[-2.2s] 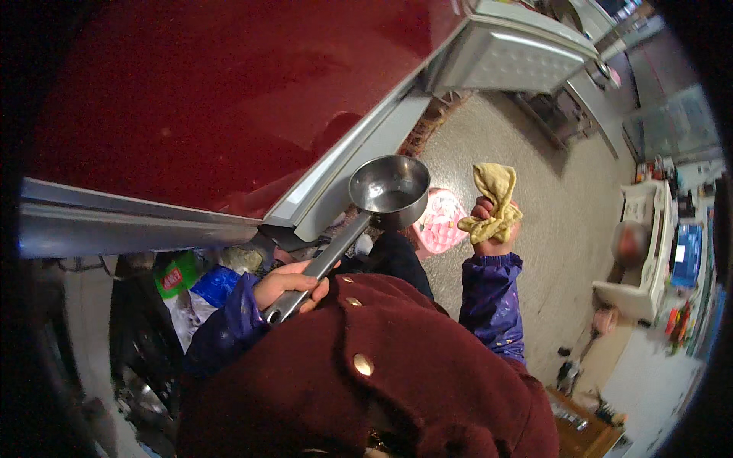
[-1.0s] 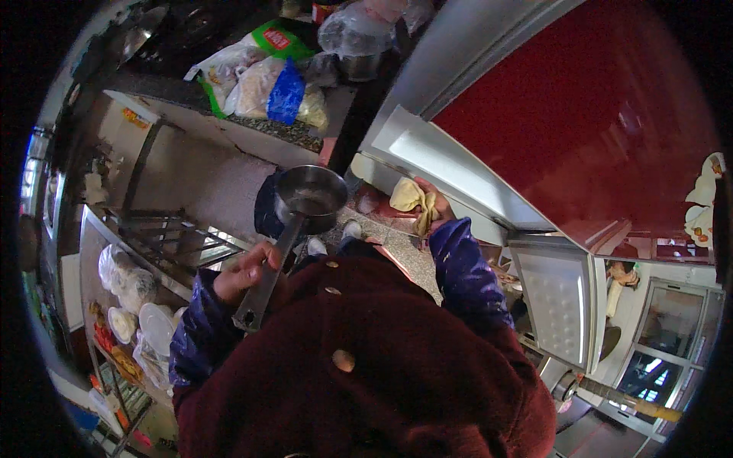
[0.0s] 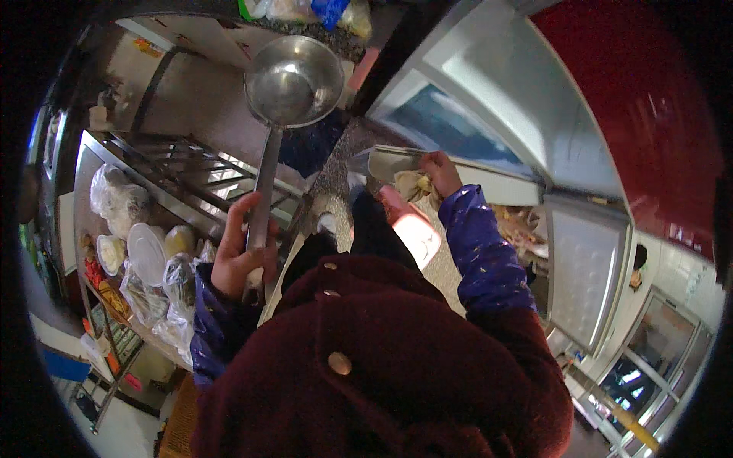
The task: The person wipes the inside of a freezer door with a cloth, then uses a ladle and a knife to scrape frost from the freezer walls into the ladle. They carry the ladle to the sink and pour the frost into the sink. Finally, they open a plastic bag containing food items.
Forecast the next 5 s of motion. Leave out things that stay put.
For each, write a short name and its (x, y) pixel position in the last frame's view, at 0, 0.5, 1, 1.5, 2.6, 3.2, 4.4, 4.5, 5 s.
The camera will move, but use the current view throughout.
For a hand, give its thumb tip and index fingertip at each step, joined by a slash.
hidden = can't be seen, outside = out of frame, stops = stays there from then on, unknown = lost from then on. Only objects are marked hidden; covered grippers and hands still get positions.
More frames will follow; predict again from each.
steel ladle: (284, 105) (308, 158) (338, 189) (410, 168) (425, 128) (426, 126) (436, 116) stops
yellow cloth: (415, 183) (438, 288) (455, 313) (464, 307) (548, 122) (531, 54) (484, 84) (481, 87) (468, 92)
freezer door with smooth white lining: (452, 177) (448, 227) (457, 243) (469, 240) (460, 212) stops
left hand: (269, 255)/(255, 195) (278, 281)/(277, 226) (302, 291)/(294, 235) (371, 237)/(373, 218) (399, 189)/(399, 165) (396, 194)/(398, 167) (416, 179)/(414, 166) stops
right hand: (423, 160)/(427, 159) (439, 266)/(440, 263) (456, 291)/(459, 289) (467, 289)/(465, 292) (550, 109)/(554, 103) (515, 47)/(516, 39) (489, 85)/(487, 75) (487, 89)/(484, 79) (472, 107)/(470, 92)

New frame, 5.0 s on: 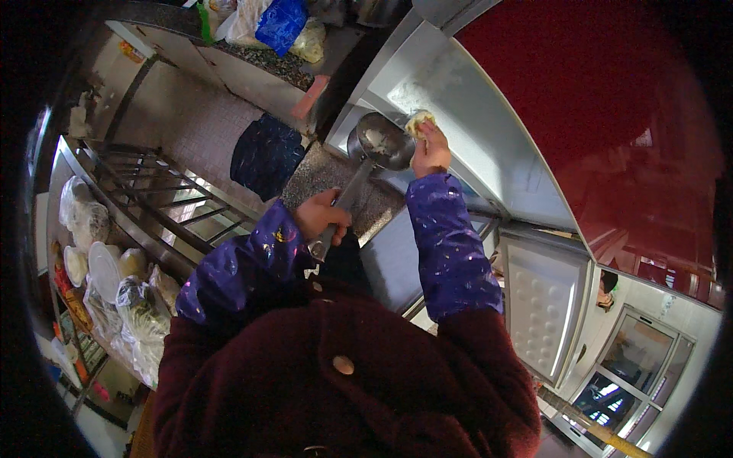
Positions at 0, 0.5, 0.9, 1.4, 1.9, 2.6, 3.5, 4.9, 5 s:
steel ladle: (374, 153) (361, 153) (362, 148) (360, 150) (360, 153) (368, 153) (376, 153) stops
yellow cloth: (419, 124) (486, 137) hidden hidden hidden (482, 98) (434, 123) (451, 106) (449, 108)
left hand: (348, 219)/(351, 204) (346, 224)/(351, 202) (331, 223)/(335, 194) (325, 231)/(331, 196) (325, 233)/(331, 198) (338, 228)/(343, 200) (347, 218)/(348, 208) (343, 217)/(349, 202) (345, 216)/(348, 202)
right hand: (423, 140)/(421, 125) (496, 122)/(496, 114) (488, 71)/(492, 66) (474, 48)/(476, 41) (478, 59)/(478, 50) (477, 105)/(476, 93) (446, 126)/(444, 117) (462, 99)/(458, 91) (459, 101)/(454, 94)

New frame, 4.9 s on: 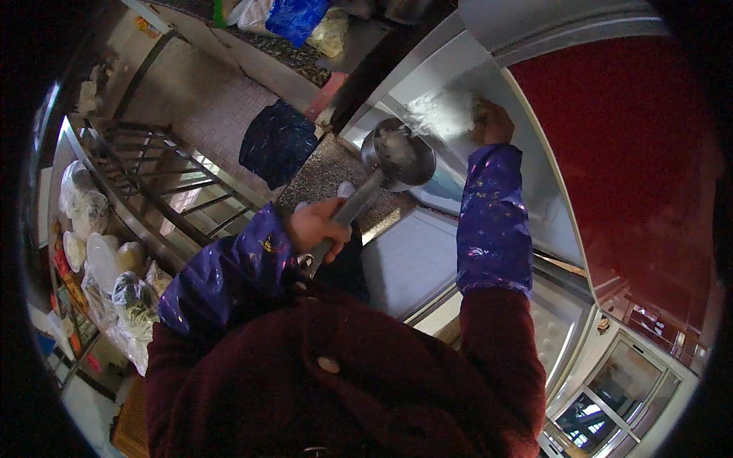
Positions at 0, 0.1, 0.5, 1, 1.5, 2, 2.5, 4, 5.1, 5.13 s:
yellow cloth: (476, 116) (474, 119) (471, 126) (459, 133) (425, 148) (513, 135) hidden (439, 128) (415, 140) (419, 141)
left hand: (346, 236)/(355, 217) (349, 235)/(354, 217) (348, 228)/(352, 213) (344, 217)/(348, 207) (345, 215)/(342, 212) (337, 231)/(345, 215) (338, 227)/(347, 208) (342, 216)/(344, 211) stops
right hand: (489, 110)/(485, 101) (486, 112)/(481, 104) (482, 118)/(481, 110) (472, 127)/(469, 118) (439, 157)/(435, 148) (525, 119)/(518, 116) (489, 74)/(491, 71) (456, 129)/(447, 124) (437, 127)/(428, 123) (437, 127)/(428, 123)

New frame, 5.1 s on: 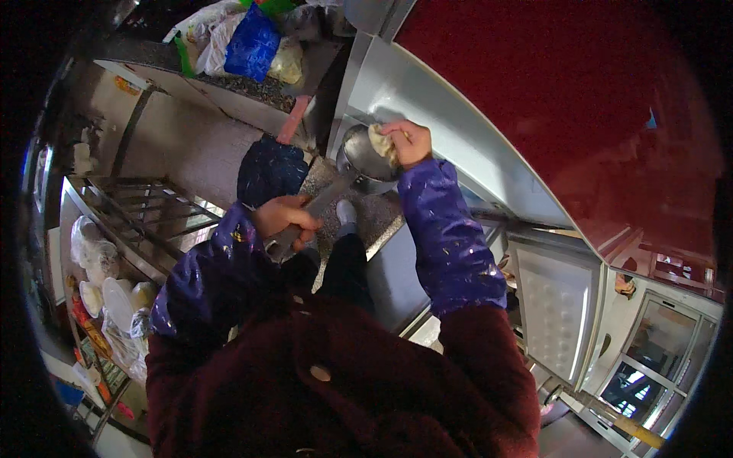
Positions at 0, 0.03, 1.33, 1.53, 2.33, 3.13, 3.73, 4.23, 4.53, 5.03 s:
steel ladle: (361, 167) (361, 168) (343, 174) (339, 169) (343, 163) (343, 167) (341, 165) (342, 166) (341, 168) (348, 173)
yellow cloth: (381, 142) (385, 142) (501, 148) (527, 145) hidden hidden hidden hidden (417, 107) (369, 152)
left hand: (320, 223)/(322, 218) (320, 224)/(322, 219) (319, 237)/(321, 231) (313, 236)/(324, 223) (295, 239)/(309, 209) (296, 249)/(311, 219) (292, 245)/(309, 215) (291, 248)/(309, 217) (294, 250)/(310, 216) (302, 246)/(313, 215)
right hand: (398, 124)/(390, 123) (398, 124)/(390, 123) (518, 148)/(512, 132) (529, 132)/(532, 125) (466, 73)/(466, 68) (455, 68)/(454, 64) (462, 62)/(460, 58) (454, 73)/(450, 68) (417, 97)/(408, 89) (387, 149)/(368, 140)

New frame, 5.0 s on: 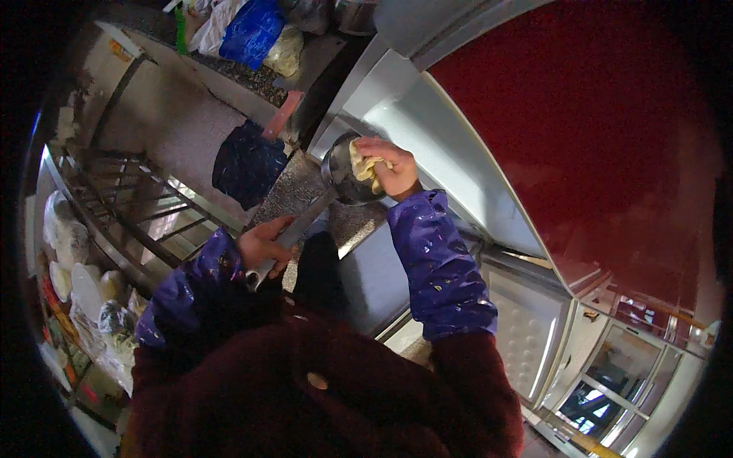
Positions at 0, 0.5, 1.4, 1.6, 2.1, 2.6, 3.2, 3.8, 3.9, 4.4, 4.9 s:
yellow cloth: (365, 164) (391, 170) (427, 180) (463, 196) (471, 202) (469, 205) (456, 193) (418, 161) (406, 152) (372, 123) (349, 121)
right hand: (383, 162)/(366, 151) (458, 121)/(456, 109) (441, 181)/(435, 162) (476, 194)/(472, 181) (505, 187)/(501, 180) (474, 202)/(483, 193) (450, 210)/(471, 179) (409, 174)/(437, 144) (398, 167)/(427, 135) (367, 136)/(395, 111) (368, 132)/(352, 112)

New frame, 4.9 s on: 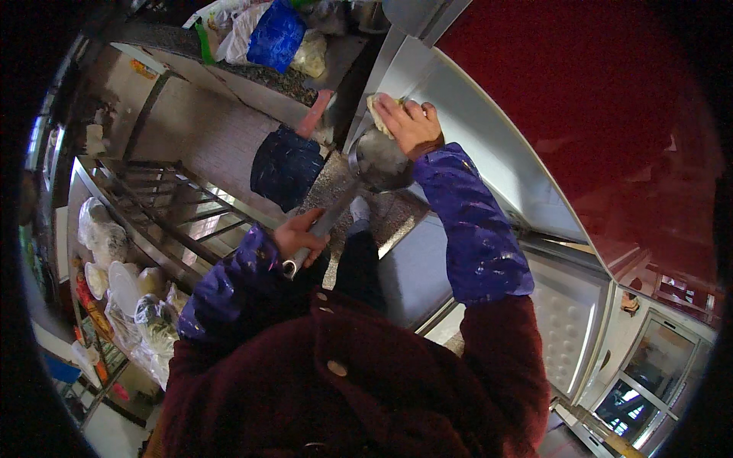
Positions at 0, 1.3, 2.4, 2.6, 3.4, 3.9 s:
steel ladle: (369, 174) (372, 173) (367, 185) (366, 184) (350, 178) (349, 187)
yellow cloth: (379, 112) (430, 107) (378, 135) (388, 139) (372, 161) (386, 184)
left hand: (321, 246)/(330, 214) (325, 247)/(334, 215) (322, 255)/(328, 221) (322, 255)/(330, 224) (312, 248)/(316, 215) (313, 257)/(317, 226)
right hand: (399, 122)/(381, 104) (432, 119)/(434, 102) (396, 144)/(387, 130) (398, 151)/(392, 135) (371, 150)/(383, 143) (383, 175)/(397, 164)

